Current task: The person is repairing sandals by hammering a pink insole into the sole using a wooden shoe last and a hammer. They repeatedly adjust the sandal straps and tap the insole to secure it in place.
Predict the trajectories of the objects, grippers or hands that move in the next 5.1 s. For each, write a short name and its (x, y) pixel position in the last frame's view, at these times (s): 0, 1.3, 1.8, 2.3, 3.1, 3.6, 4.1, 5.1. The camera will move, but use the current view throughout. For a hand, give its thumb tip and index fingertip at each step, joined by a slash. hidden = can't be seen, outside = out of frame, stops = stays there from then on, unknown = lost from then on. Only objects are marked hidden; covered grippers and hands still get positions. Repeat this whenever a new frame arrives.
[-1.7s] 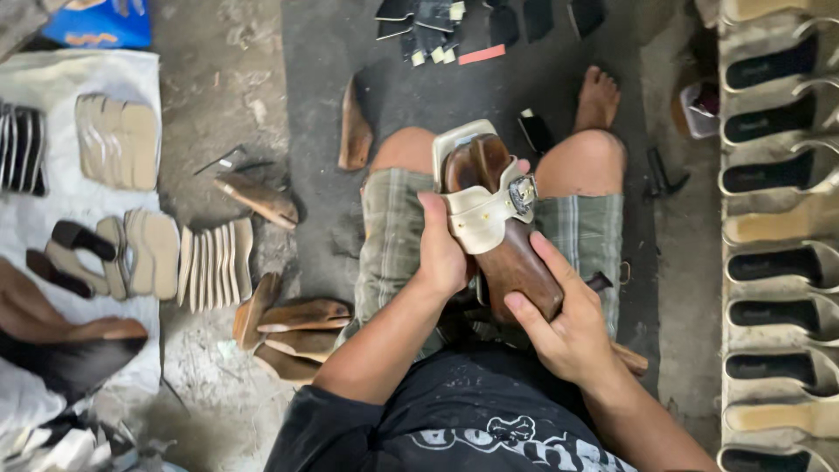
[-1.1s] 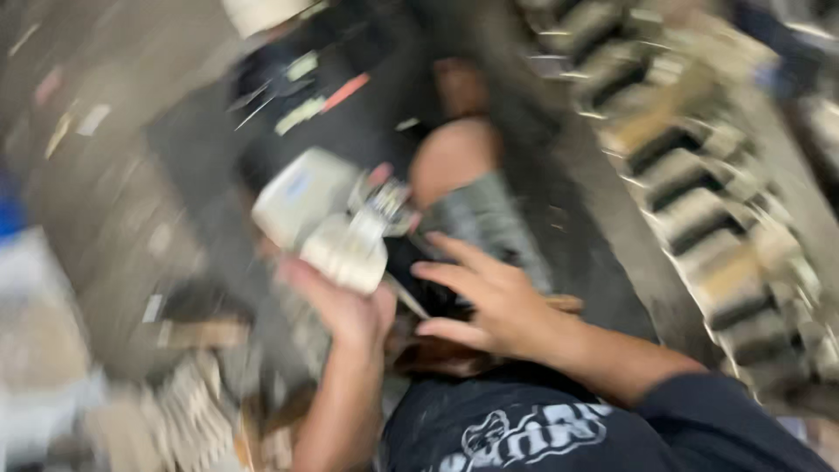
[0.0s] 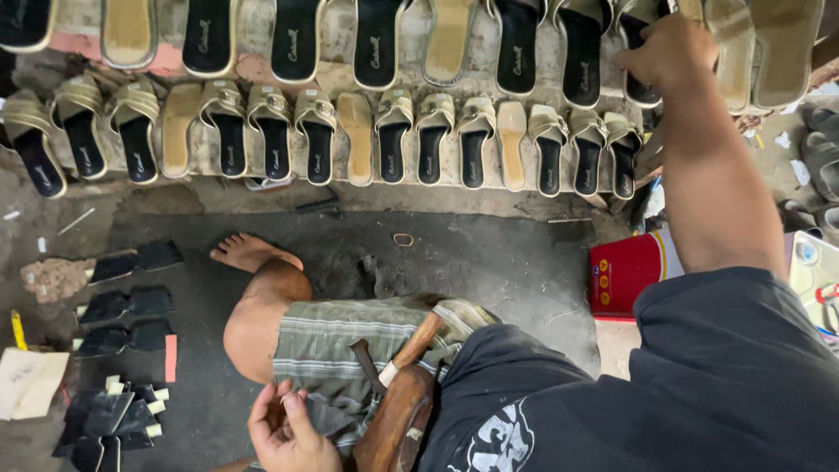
dark brown wooden shoe last: (396, 422) (396, 422) outside (325, 419) (397, 427) (365, 421) (341, 407) (397, 469)
cream and black sandal sole: (730, 50) (525, 37) outside (300, 438) (365, 440) (360, 412) (352, 400) (369, 461)
cream strap with silver buckle: (250, 330) (250, 330) (250, 330) (250, 330) (250, 330) (250, 330) (271, 295) outside
left hand: (290, 397)/(272, 389) (304, 390)/(275, 380) outside outside/(309, 407) (302, 459)/(330, 396) (305, 414)/(299, 408) (289, 395)/(289, 389) outside/(291, 435)
right hand: (618, 65)/(647, 40) (569, 35)/(555, 8) (419, 463)/(361, 469) (345, 458)/(305, 433) (303, 382)/(293, 381) (343, 197)/(347, 198) (339, 217)/(342, 215) (386, 421)/(361, 425)

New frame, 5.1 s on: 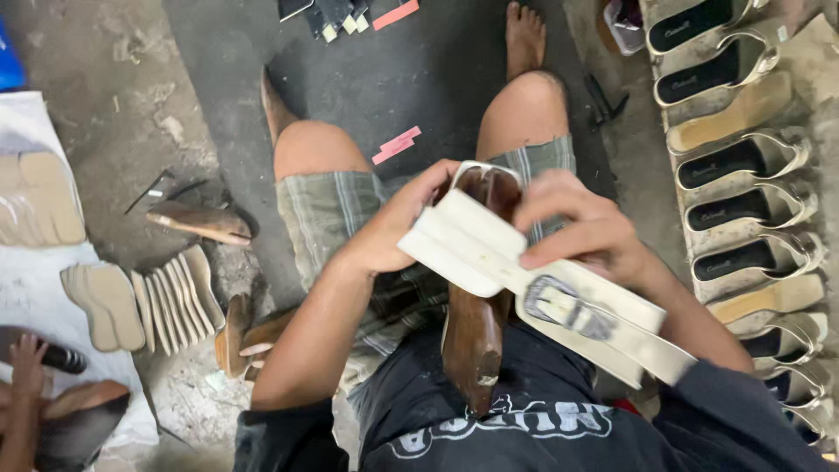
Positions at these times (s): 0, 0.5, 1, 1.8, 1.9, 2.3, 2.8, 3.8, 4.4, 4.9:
dark brown wooden shoe last: (477, 299) (480, 306) (489, 300) (498, 305) (500, 309) (494, 319) (478, 310) (457, 316) (443, 306) (426, 316)
cream and black sandal sole: (475, 269) (476, 279) (488, 274) (488, 280) (488, 285) (480, 296) (478, 284) (458, 296) (443, 286) (447, 295)
cream strap with silver buckle: (524, 282) (505, 273) (493, 268) (472, 275) (460, 281) (441, 295) (478, 279) (465, 291) (442, 275) (426, 293)
left hand: (473, 228)/(485, 180) (467, 267)/(476, 202) (468, 264)/(485, 195) (438, 236)/(445, 238) (440, 235)/(451, 235) (442, 241)/(443, 237) (436, 270)/(434, 244) (462, 278)/(468, 242) (433, 255)/(447, 227) (397, 275)/(426, 233)
right hand: (552, 282)/(538, 257) (592, 189)/(557, 178) (560, 242)/(552, 247) (568, 241)/(562, 243) (577, 242)/(569, 242) (563, 247)/(547, 246) (540, 251)/(543, 255) (502, 242)/(488, 239) (487, 267)/(467, 233) (471, 274)/(473, 282)

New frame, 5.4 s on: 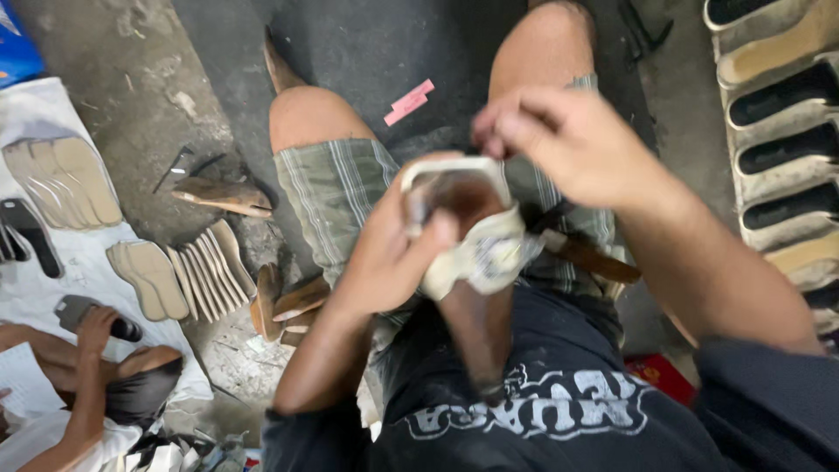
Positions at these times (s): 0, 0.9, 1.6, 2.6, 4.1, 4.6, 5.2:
dark brown wooden shoe last: (472, 282) (536, 309) (506, 214) (499, 218) (445, 139) (444, 118) (441, 131)
cream and black sandal sole: (469, 256) (500, 291) (507, 210) (499, 218) (450, 147) (455, 139) (451, 140)
cream strap with silver buckle: (480, 257) (555, 251) (472, 219) (466, 208) (491, 120) (490, 114) (491, 112)
wooden-handled hammer: (570, 249) (570, 249) (570, 249) hidden (688, 203) (546, 175) (644, 276)
left hand: (456, 225)/(456, 167) (517, 265)/(484, 250) (518, 244)/(507, 203) (496, 221)/(468, 162) (395, 150)/(363, 133) (401, 148)/(372, 133) (395, 138)/(367, 123)
right hand: (499, 124)/(481, 132) (578, 161)/(591, 172) (537, 204)/(521, 175) (523, 205)/(518, 172) (647, 201)/(604, 205) (552, 201)/(541, 207) (604, 256)/(570, 241)

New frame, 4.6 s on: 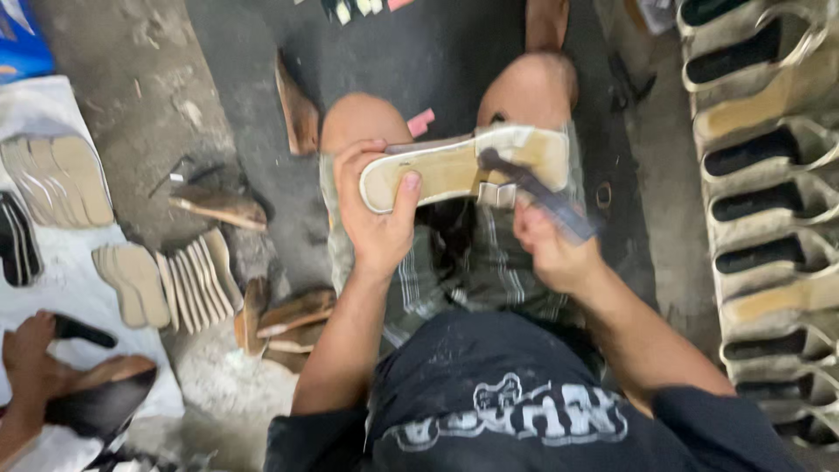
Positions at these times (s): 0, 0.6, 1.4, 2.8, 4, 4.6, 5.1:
dark brown wooden shoe last: (452, 151) (449, 162) (462, 170) (415, 171) (431, 141) (425, 149) (433, 150)
cream and black sandal sole: (461, 170) (458, 171) (463, 163) (444, 194) (446, 157) (448, 168) (449, 171)
cream strap with silver buckle: (496, 149) (496, 148) (505, 144) (471, 173) (485, 130) (481, 136) (483, 141)
wooden-handled hammer: (544, 207) (637, 305) (580, 249) (531, 267) (531, 267) (530, 268) (570, 258)
pink paper label strip: (418, 128) (418, 128) (418, 128) (423, 171) (487, 189) (468, 178) (467, 184)
left hand: (411, 176)/(385, 161) (406, 167)/(380, 152) (407, 162)/(381, 143) (388, 198)/(356, 194) (396, 169)/(376, 146) (410, 175)/(377, 160) (411, 176)/(380, 161)
right hand: (549, 231)/(539, 237) (600, 284)/(567, 270) (567, 252)/(553, 252) (482, 138)/(485, 136) (540, 163)/(535, 154) (534, 275)/(552, 240) (561, 257)/(545, 257)

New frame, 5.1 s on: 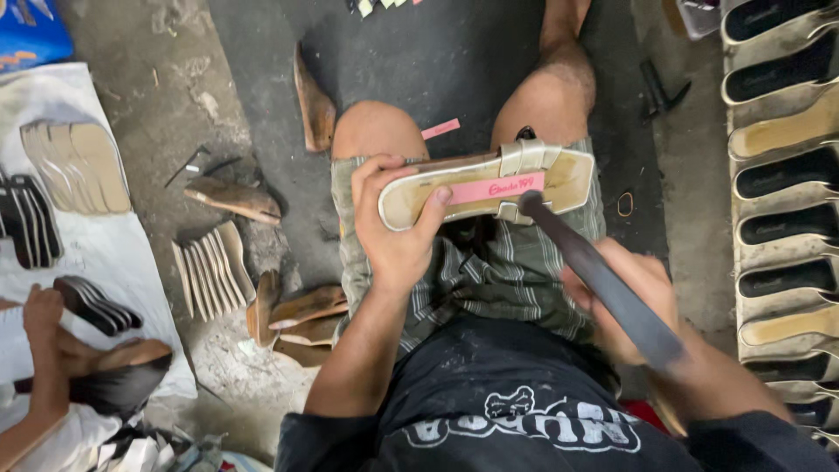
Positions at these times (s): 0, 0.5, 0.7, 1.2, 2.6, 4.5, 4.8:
dark brown wooden shoe last: (469, 164) (469, 156) (474, 157) (467, 154) (448, 310) (490, 326) (484, 319)
cream and black sandal sole: (485, 187) (485, 182) (486, 185) (481, 182) (342, 153) hidden hidden
cream strap with silver buckle: (524, 159) (527, 152) (529, 156) (523, 151) (335, 114) hidden hidden
wooden-handled hammer: (606, 288) (677, 340) (579, 229) (589, 247) (575, 304) stops
left hand: (443, 189)/(412, 172) (440, 188)/(408, 174) (441, 188)/(413, 171) (430, 182)/(405, 167) (212, 88)/(336, 22) (494, 151)/(491, 82) (393, 167)/(434, 115)
right hand: (598, 290)/(580, 287) (660, 331)/(609, 310) (572, 238)/(547, 255) (592, 253)/(580, 278) (495, 345)/(482, 290) unknown

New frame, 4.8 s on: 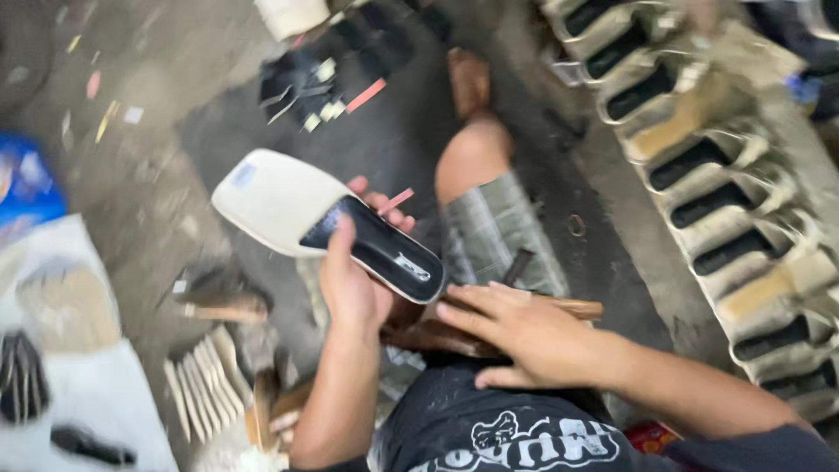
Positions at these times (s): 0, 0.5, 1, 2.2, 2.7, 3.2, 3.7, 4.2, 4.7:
dark brown wooden shoe last: (452, 334) (431, 257) (451, 295) (427, 259) (412, 248) (416, 245) (449, 300) (450, 346) (420, 352)
cream and black sandal sole: (328, 226) (388, 241) (435, 274) (420, 247) (405, 239) (410, 236) (441, 285) (445, 327) (413, 334)
cream layered strap with black lining: hidden hidden hidden hidden hidden hidden (532, 129) (422, 234) (369, 255)
worn pinkish-brown sole-shaped board: hidden hidden hidden hidden hidden hidden (459, 167) (491, 192) (492, 242)
left hand: (331, 219)/(361, 180) (349, 247)/(406, 215) (398, 257)/(473, 254) (420, 221)/(410, 212) (401, 221)/(393, 219) (408, 216)/(401, 212) (439, 248)/(422, 218) (438, 298)/(429, 258) (386, 309)/(369, 272)
right hand: (486, 359)/(451, 302) (462, 298)/(461, 243) (473, 218)/(465, 190) (471, 87)/(473, 85) unknown

